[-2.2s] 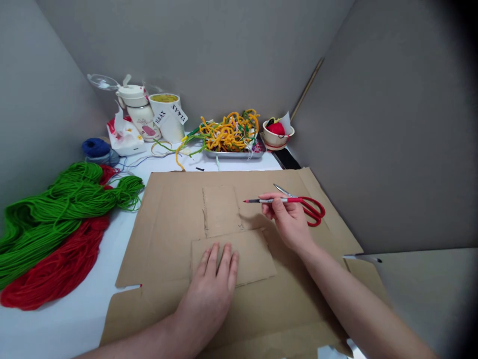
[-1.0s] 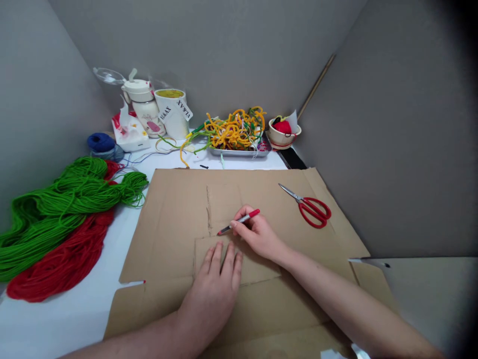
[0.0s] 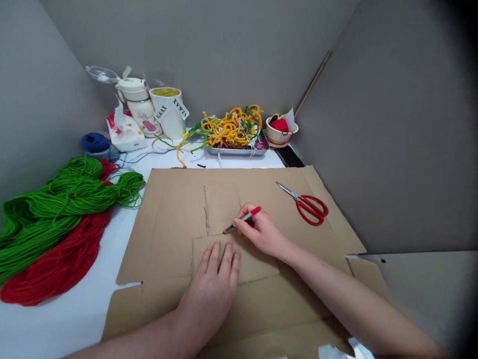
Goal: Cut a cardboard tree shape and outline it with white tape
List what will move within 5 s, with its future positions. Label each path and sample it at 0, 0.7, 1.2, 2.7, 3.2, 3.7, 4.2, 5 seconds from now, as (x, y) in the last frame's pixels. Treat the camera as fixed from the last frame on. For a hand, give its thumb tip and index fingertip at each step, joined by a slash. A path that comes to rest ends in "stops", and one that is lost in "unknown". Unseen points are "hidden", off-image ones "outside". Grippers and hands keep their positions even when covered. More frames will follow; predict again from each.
red and grey marker pen: (243, 220) (266, 217) (252, 214) (261, 208) (245, 237) stops
plain rectangular cardboard piece: (238, 256) (238, 256) (238, 256) (172, 243) (201, 235) (193, 226) (183, 219) (187, 218)
left hand: (231, 278)/(238, 252) (230, 276)/(238, 252) (231, 276)/(238, 253) (171, 233)/(175, 234) (185, 212)/(191, 212) (192, 200)/(186, 187) (183, 190)/(184, 180) (193, 194)/(188, 180)
right hand: (236, 220)/(239, 223) (258, 215)/(262, 219) (245, 216)/(240, 212) (253, 212)/(245, 204) (240, 247)/(233, 239) stops

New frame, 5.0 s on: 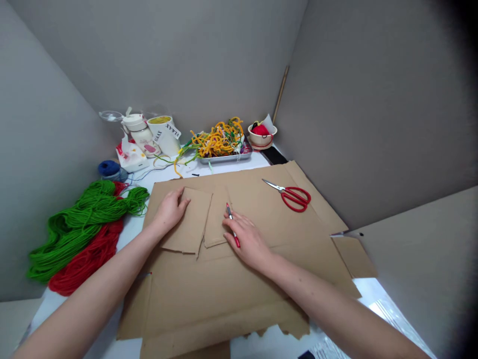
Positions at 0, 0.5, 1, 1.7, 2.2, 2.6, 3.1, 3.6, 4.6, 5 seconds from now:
red and grey marker pen: (233, 225) (233, 226) (233, 226) (232, 225) (233, 225) (233, 226) (233, 225) (233, 220) (227, 213) (223, 223)
plain rectangular cardboard piece: (187, 220) (189, 219) (192, 217) (196, 216) stops
left hand: (189, 198)/(184, 188) (192, 197)/(188, 186) (195, 196)/(193, 185) (197, 194)/(194, 183) (198, 194)/(195, 185) (199, 193)/(196, 185) (197, 195)/(204, 186) stops
right hand: (228, 235)/(222, 228) (228, 234)/(223, 227) (228, 235)/(223, 227) (227, 235)/(223, 227) (228, 235)/(223, 227) (228, 235)/(223, 227) (227, 235)/(223, 228) (227, 225)/(221, 214) (222, 211)/(215, 209) (217, 220)/(212, 218)

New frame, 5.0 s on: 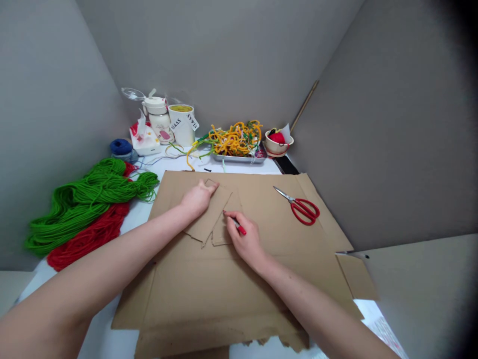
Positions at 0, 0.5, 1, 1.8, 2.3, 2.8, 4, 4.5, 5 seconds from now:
red and grey marker pen: (235, 223) (226, 249) (264, 262) (301, 277) (279, 289) (269, 290) (281, 263) (285, 257) (315, 199)
plain rectangular cardboard piece: (207, 212) (207, 212) (177, 200) (148, 278) (154, 278) (154, 282) (183, 211) (247, 274) (292, 218)
left hand: (205, 193)/(218, 184) (205, 192)/(217, 184) (179, 171)/(184, 162) (149, 231)/(150, 213) (152, 234)/(152, 215) (151, 238)/(151, 220) (193, 185)/(189, 172) (237, 254)/(239, 229) (208, 206)/(199, 195)
right hand: (230, 219)/(224, 217) (220, 244)/(215, 244) (254, 261)/(246, 249) (285, 274)/(276, 271) (267, 291)/(255, 281) (254, 296)/(245, 287) (269, 262)/(260, 249) (266, 257)/(271, 245) (304, 201)/(307, 196)

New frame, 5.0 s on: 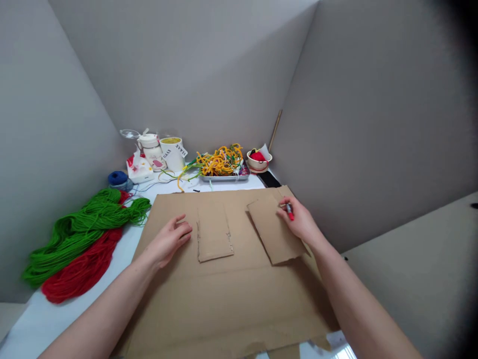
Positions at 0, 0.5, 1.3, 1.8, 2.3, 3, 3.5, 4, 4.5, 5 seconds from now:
red and grey marker pen: (289, 208) (233, 236) (254, 223) (273, 207) (284, 228) (246, 239) (235, 251) stops
plain rectangular cardboard piece: (275, 228) (265, 227) stops
creased cardboard piece with ragged edges: (214, 231) (214, 231) (206, 216) (208, 220) (212, 230) stops
left hand: (193, 224)/(187, 214) (199, 217)/(192, 208) (202, 225)/(204, 218) (203, 226)/(205, 218) (202, 241)/(198, 219) (219, 291)/(218, 259) stops
right hand: (281, 211)/(283, 206) (224, 244)/(226, 236) (249, 228)/(245, 217) (267, 206)/(262, 202) (262, 238)/(274, 222) (232, 233)/(228, 239) (224, 243)/(226, 249) stops

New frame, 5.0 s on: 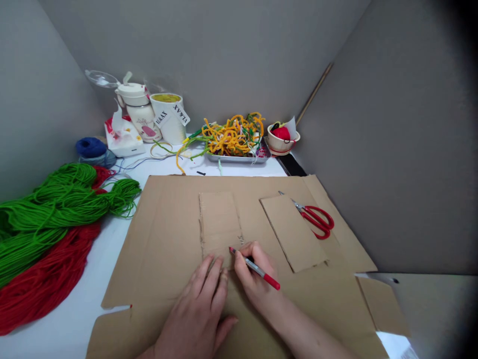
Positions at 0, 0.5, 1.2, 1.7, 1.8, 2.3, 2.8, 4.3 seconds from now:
red and grey marker pen: (255, 268) (255, 268) (255, 267) (260, 272) (253, 280) (244, 276) stops
right hand: (239, 257)/(240, 264) (238, 256)/(241, 264) (239, 255)/(241, 264) (240, 257)/(244, 265) (235, 263)/(238, 270) (227, 263)/(229, 269) stops

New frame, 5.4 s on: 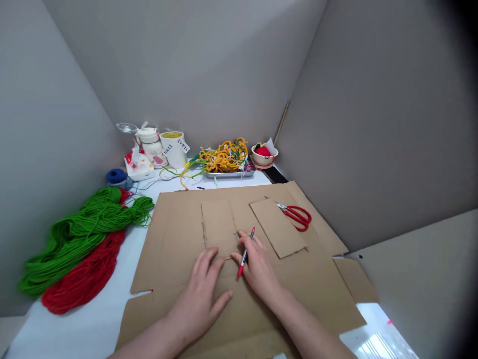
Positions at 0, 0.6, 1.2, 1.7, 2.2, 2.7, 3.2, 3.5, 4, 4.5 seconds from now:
red and grey marker pen: (246, 252) (262, 270) (282, 257) (282, 211) (262, 218) (257, 206) (254, 202) (257, 197) stops
creased cardboard piece with ragged edges: (220, 227) (221, 223) (218, 215) stops
red-handled scissors: (294, 213) (294, 213) (294, 213) (294, 213) (294, 213) (294, 213) (294, 213) (291, 216) (290, 209) (263, 217)
left hand: (223, 286)/(225, 261) (218, 234)/(215, 231) (213, 231)/(206, 223) (210, 231)/(206, 223) stops
right hand: (235, 254)/(236, 247) (237, 254)/(237, 237) (254, 245)/(252, 238) (268, 207)/(268, 202) (248, 211)/(247, 208) (256, 203)/(257, 198) (253, 202)/(255, 198) (287, 199)/(283, 197) (296, 217)/(300, 217) (259, 222)/(257, 221)

